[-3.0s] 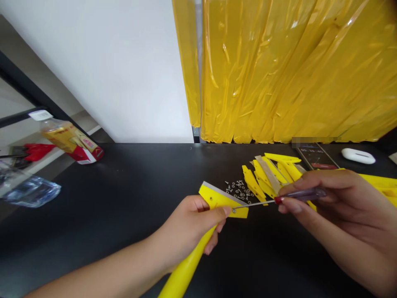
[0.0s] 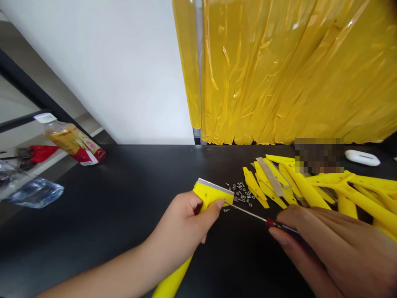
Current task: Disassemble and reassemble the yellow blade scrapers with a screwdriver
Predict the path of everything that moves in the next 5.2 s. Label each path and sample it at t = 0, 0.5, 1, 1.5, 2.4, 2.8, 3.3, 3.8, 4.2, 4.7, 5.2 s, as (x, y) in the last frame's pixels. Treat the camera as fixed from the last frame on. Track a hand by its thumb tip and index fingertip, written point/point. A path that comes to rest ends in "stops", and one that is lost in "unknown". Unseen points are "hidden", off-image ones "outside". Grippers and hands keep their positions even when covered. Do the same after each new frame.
yellow blade scraper: (195, 238) (194, 237) (194, 237) (194, 236) (194, 237) (194, 236) (195, 239) (195, 239) (194, 238) (195, 231) (197, 225)
screwdriver with red and clear handle: (273, 223) (270, 218) (270, 218) (268, 213) (273, 219) (274, 218) (272, 224) (270, 221) (269, 221) (267, 204) (276, 250)
left hand: (223, 199)/(206, 229) (223, 198)/(207, 227) (224, 201)/(206, 230) (224, 199)/(207, 229) (222, 198)/(207, 229) (222, 197)/(207, 229) (224, 201)/(207, 229) (222, 200)/(207, 226) (222, 200)/(207, 224) (216, 187)/(213, 202) (214, 181)/(215, 188)
right hand: (276, 230)/(273, 225) (276, 227)/(272, 216) (277, 228)/(274, 213) (280, 225)/(267, 212) (281, 227)/(267, 218) (282, 226)/(268, 216) (278, 230)/(271, 228) (272, 225)/(267, 224) (272, 227)/(265, 226) (271, 213)/(259, 204) (266, 232)/(234, 216)

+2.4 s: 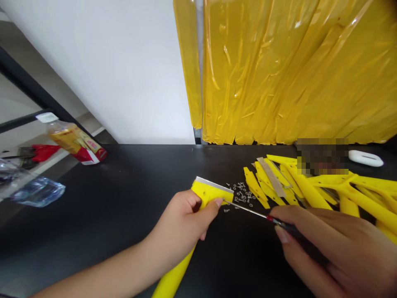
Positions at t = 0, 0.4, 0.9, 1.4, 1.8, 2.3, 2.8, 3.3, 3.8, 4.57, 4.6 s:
yellow blade scraper: (194, 237) (194, 236) (195, 239) (195, 239) (194, 238) (195, 231) (197, 224) (194, 223) (203, 221) (218, 238) (218, 238)
screwdriver with red and clear handle: (274, 220) (274, 219) (273, 225) (271, 222) (270, 221) (268, 204) (277, 251) (246, 228) (277, 204) (266, 202) (266, 202)
left hand: (223, 198)/(207, 229) (223, 197)/(207, 229) (225, 201)/(207, 229) (223, 200)/(207, 226) (223, 200)/(207, 224) (216, 187)/(213, 202) (214, 181)/(216, 188) (213, 182)/(216, 185) (215, 187)/(223, 200) (237, 215)/(237, 227) (238, 216)/(236, 228)
right hand: (282, 228)/(268, 219) (283, 227)/(269, 217) (279, 231)/(272, 229) (273, 226)/(268, 224) (273, 228)/(266, 226) (272, 214)/(260, 204) (267, 232)/(234, 216) (232, 216)/(223, 212) (243, 203)/(246, 210) (248, 203)/(234, 216) (247, 205)/(232, 214)

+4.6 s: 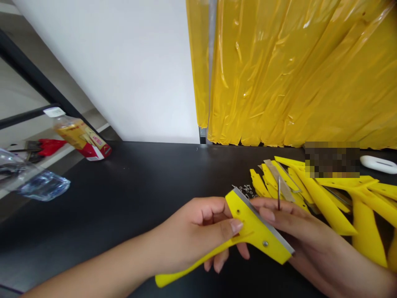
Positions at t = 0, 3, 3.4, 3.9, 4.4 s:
yellow blade scraper: (226, 243) (198, 202) (197, 205) (200, 201) (201, 203)
screwdriver with red and clear handle: (279, 207) (247, 251) (259, 224) (276, 224) (276, 217)
left hand: (249, 220)/(245, 232) (209, 171)/(208, 177) (212, 173)/(209, 173) stops
right hand: (258, 210)/(241, 218) (247, 243)/(228, 234) (258, 226)/(248, 219) (269, 234)/(257, 218) (266, 222)/(260, 216)

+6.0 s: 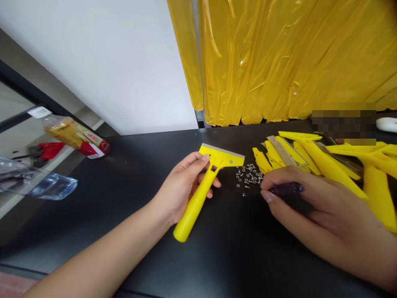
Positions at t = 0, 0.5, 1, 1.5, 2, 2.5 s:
yellow blade scraper: (202, 190) (211, 208) (211, 209) (206, 209) (209, 211) (210, 213)
screwdriver with red and clear handle: (275, 190) (308, 199) (291, 202) (278, 198) (277, 197) (281, 198)
small metal screw: (244, 195) (237, 179) (234, 181) (229, 175) (231, 179) (233, 183)
left hand: (211, 157)/(210, 162) (233, 178)/(231, 186) (237, 181)/(234, 189) (232, 176)/(228, 185) (236, 178)/(230, 187) (237, 182)/(230, 192)
right hand: (271, 193)/(265, 195) (289, 211)/(288, 202) (284, 207)/(276, 208) (281, 205)/(283, 211) (285, 204)/(281, 210) (292, 214)/(275, 206)

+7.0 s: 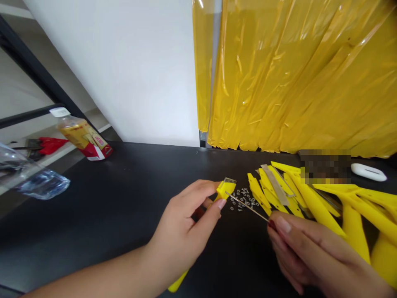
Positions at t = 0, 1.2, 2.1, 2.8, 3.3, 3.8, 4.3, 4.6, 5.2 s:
yellow blade scraper: (202, 230) (236, 239) (114, 177) (119, 172) stops
screwdriver with red and clear handle: (273, 224) outside hidden (272, 245) (287, 190) (292, 189) (276, 216) (268, 220) (286, 200)
yellow scraper handle: hidden outside hidden (259, 237) (210, 237) (218, 239) (214, 264) (214, 266) (210, 261)
metal scraper blade: (275, 185) (275, 185) (275, 185) (275, 185) (273, 178) (276, 189) (260, 230) (253, 230) (242, 224)
left hand: (225, 200)/(229, 206) (232, 201)/(222, 192) (170, 166)/(166, 145) (240, 192)/(253, 208) (223, 193)/(222, 202) (232, 203)/(233, 214) (253, 226)/(245, 245) (257, 234)/(242, 251) (247, 220)/(232, 238)
right hand: (271, 222)/(285, 262) (240, 285)/(245, 285) unknown

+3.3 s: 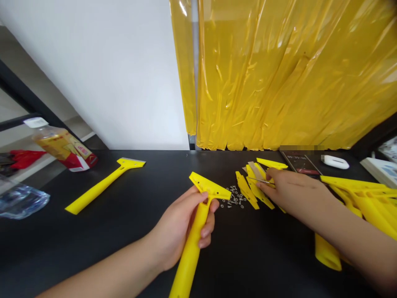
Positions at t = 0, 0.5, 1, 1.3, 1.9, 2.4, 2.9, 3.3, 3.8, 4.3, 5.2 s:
screwdriver with red and clear handle: (270, 184) (274, 183) (258, 207) (251, 212) (267, 193) (255, 185) (268, 200) (242, 228) (264, 200) (239, 215) (256, 213)
yellow scraper handle: (196, 232) (203, 233) (201, 256) (200, 258) (197, 254) (205, 252) (202, 252) (197, 255) (198, 253) (199, 256) (197, 259)
metal scraper blade: (258, 175) (260, 184) (245, 222) (239, 223) (229, 219) (231, 223) (229, 219) (228, 219) (231, 222) (227, 222) (232, 214)
yellow plastic clamp plate: (247, 190) (247, 190) (247, 190) (247, 190) (247, 190) (249, 185) (250, 183) (245, 222) (243, 213) (233, 222) (224, 219)
left hand: (210, 192)/(210, 200) (220, 200)/(220, 211) (236, 219)/(232, 238) (240, 225)/(230, 244) (233, 214)/(221, 233) (235, 215)/(221, 238) (233, 212)/(224, 231) (231, 213)/(227, 229) (229, 214)/(227, 231) (234, 217)/(224, 239) (228, 220)/(223, 232)
right hand: (264, 182)/(269, 183) (264, 185)/(273, 193) (240, 219)/(253, 230) (235, 220)/(249, 234) (251, 192)/(248, 195) (246, 185)/(252, 185) (256, 193)/(258, 196) (235, 224)/(234, 234) (233, 211)/(233, 217) (230, 216)/(232, 224) (241, 210)/(240, 225)

